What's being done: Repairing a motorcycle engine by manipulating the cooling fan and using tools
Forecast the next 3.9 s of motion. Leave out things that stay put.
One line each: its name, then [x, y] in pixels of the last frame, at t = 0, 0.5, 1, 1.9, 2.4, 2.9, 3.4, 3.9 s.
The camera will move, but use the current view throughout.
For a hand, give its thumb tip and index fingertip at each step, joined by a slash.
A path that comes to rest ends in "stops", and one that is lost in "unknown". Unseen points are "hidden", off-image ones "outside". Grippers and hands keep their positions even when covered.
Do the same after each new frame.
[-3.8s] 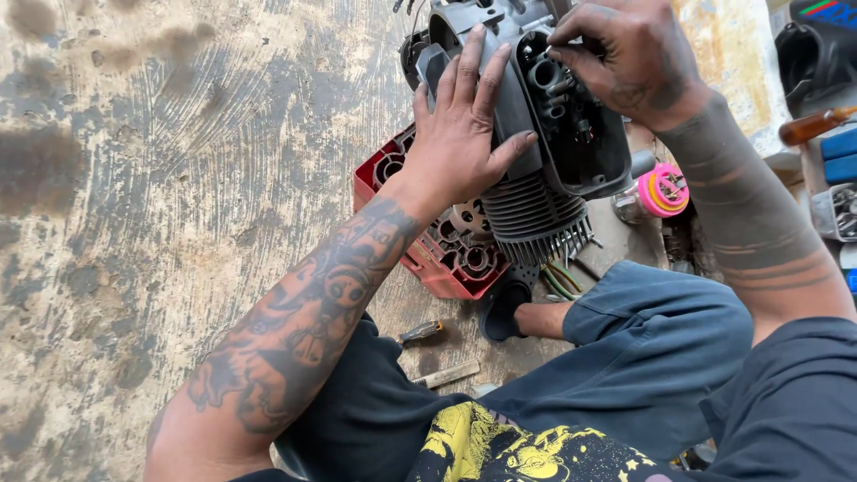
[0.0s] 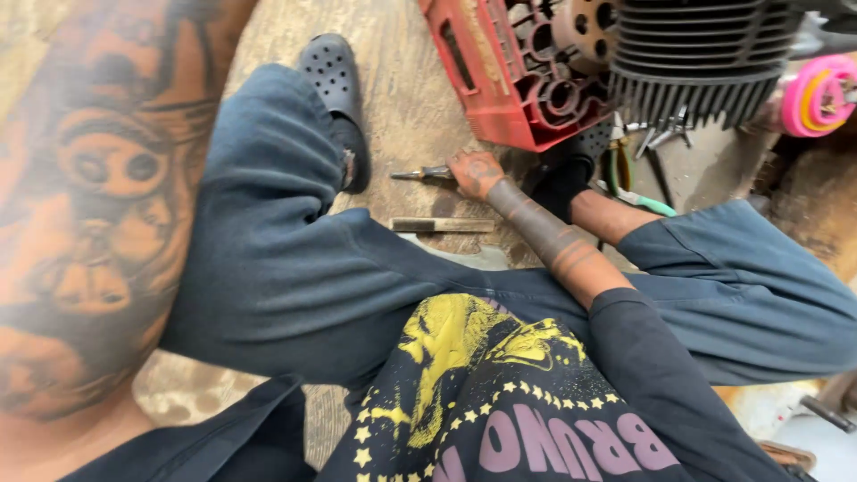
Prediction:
yellow and black screwdriver: [434, 174] [637, 187] hidden hidden hidden hidden hidden hidden
right hand: [460, 188]/[453, 162] [625, 232]/[628, 156] unknown

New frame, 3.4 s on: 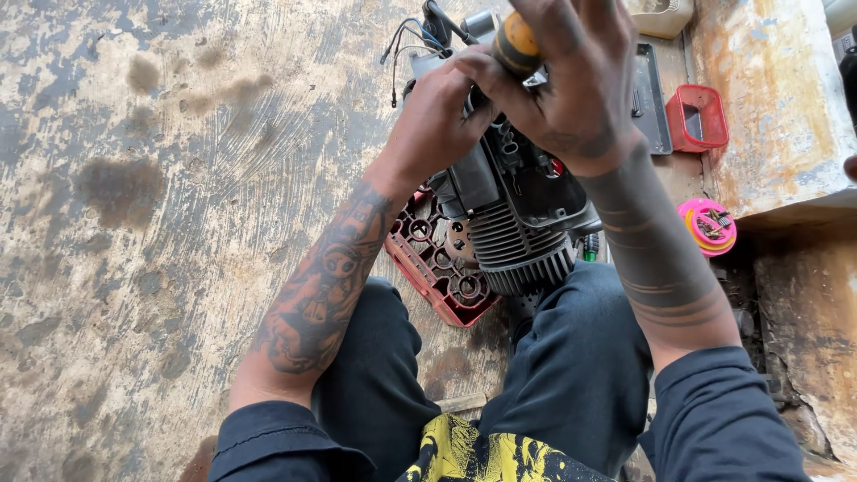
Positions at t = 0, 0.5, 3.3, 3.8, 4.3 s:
left hand: [494, 106]/[503, 55] [491, 96]/[505, 49] [504, 100]/[502, 81] [490, 99]/[498, 91] [497, 101]/[501, 100]

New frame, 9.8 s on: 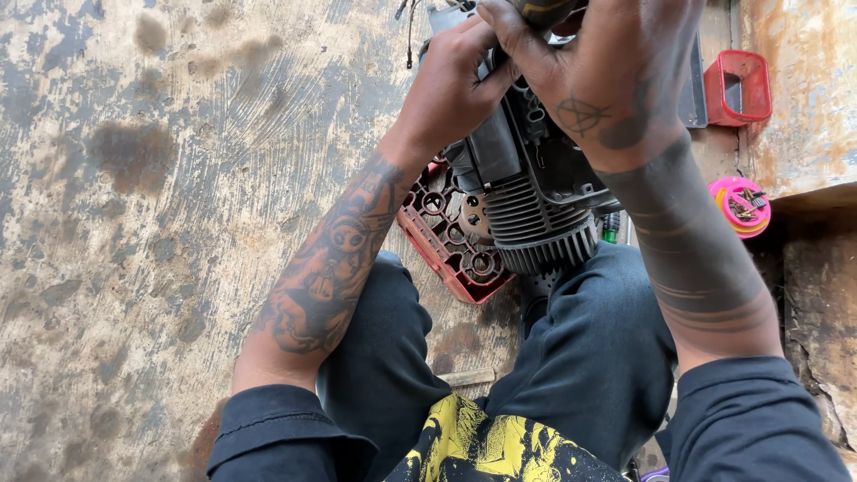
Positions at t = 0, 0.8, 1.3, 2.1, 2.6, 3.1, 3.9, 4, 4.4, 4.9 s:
yellow and black screwdriver: hidden hidden outside hidden hidden [542, 314] stops
grey motorcycle engine: [529, 154] [529, 154] [529, 154] [485, 115] [484, 150] [461, 137] [463, 117] [456, 114] [440, 96] [445, 90]
red plastic crate: [453, 234] [453, 234] [453, 234] [411, 217] [422, 221] [411, 222] [428, 213] [427, 213] [424, 207] [437, 202]
finned cooling fan flywheel: hidden hidden hidden hidden hidden hidden [377, 114] [373, 107] [358, 125] [376, 124]
left hand: [521, 62]/[525, 34] [535, 70]/[535, 12] [559, 99]/[574, 47] [381, 128]/[369, 127] [406, 158]/[379, 164] [378, 166]/[351, 178] [388, 159]/[360, 172] [384, 155]/[358, 170] [367, 164]/[345, 183] [377, 176]/[359, 194]

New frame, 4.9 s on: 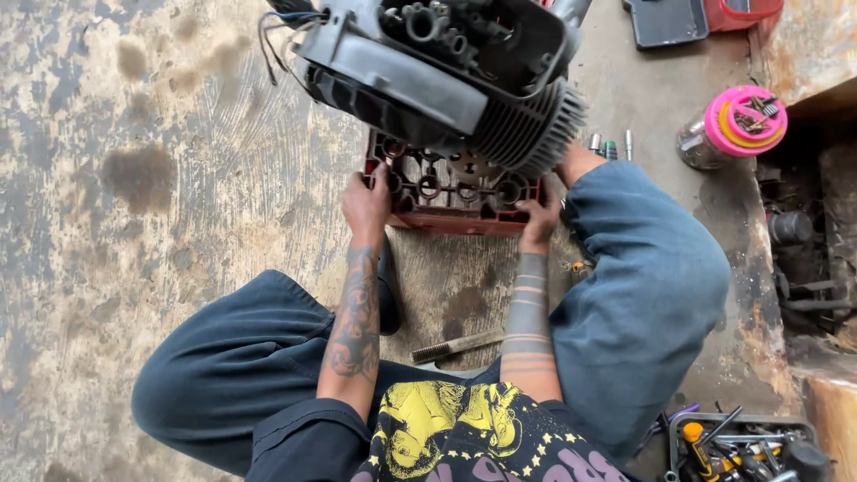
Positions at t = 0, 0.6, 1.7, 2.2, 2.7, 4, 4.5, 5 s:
grey motorcycle engine: [442, 70] [481, 73] stops
red plastic crate: [449, 187] [490, 162] stops
finned cooling fan flywheel: [382, 114] [413, 101] [416, 113] [414, 113] [409, 117] [423, 185] [412, 197] [376, 191]
left hand: [390, 167]/[377, 185] [371, 144]/[354, 126] [350, 83]/[359, 104] [347, 88]/[356, 107] [345, 99]/[351, 115] [385, 182]/[376, 192] [357, 175]/[349, 184] [288, 165]/[331, 162]
right hand: [514, 201]/[546, 172] [545, 201]/[555, 196] [476, 138]/[468, 140] [471, 144]/[470, 137] [466, 149]/[467, 139] [484, 217]/[486, 201] [448, 224]/[469, 188] [443, 210]/[431, 202]

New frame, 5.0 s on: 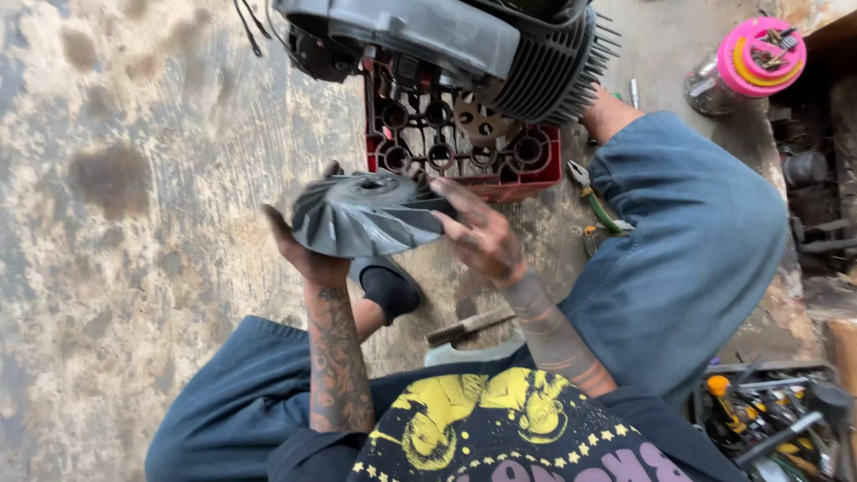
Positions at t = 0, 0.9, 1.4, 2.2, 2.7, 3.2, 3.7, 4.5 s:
finned cooling fan flywheel: [367, 212] [416, 194] [420, 188] [418, 176] [400, 159] [385, 172] [371, 177] [355, 184]
left hand: [270, 204]/[315, 193] [357, 210]/[335, 179] [355, 208]/[344, 196] [362, 211]/[352, 201] [362, 202]/[352, 197] [361, 197]/[333, 189] [357, 197]/[335, 186] [395, 205]/[359, 211]
right hand: [441, 220]/[426, 214] [482, 216]/[460, 187] [489, 217]/[460, 175] [430, 242]/[441, 186] [447, 208]/[460, 170] [731, 226]/[754, 192] [764, 246]/[772, 231] [683, 211]/[689, 199]

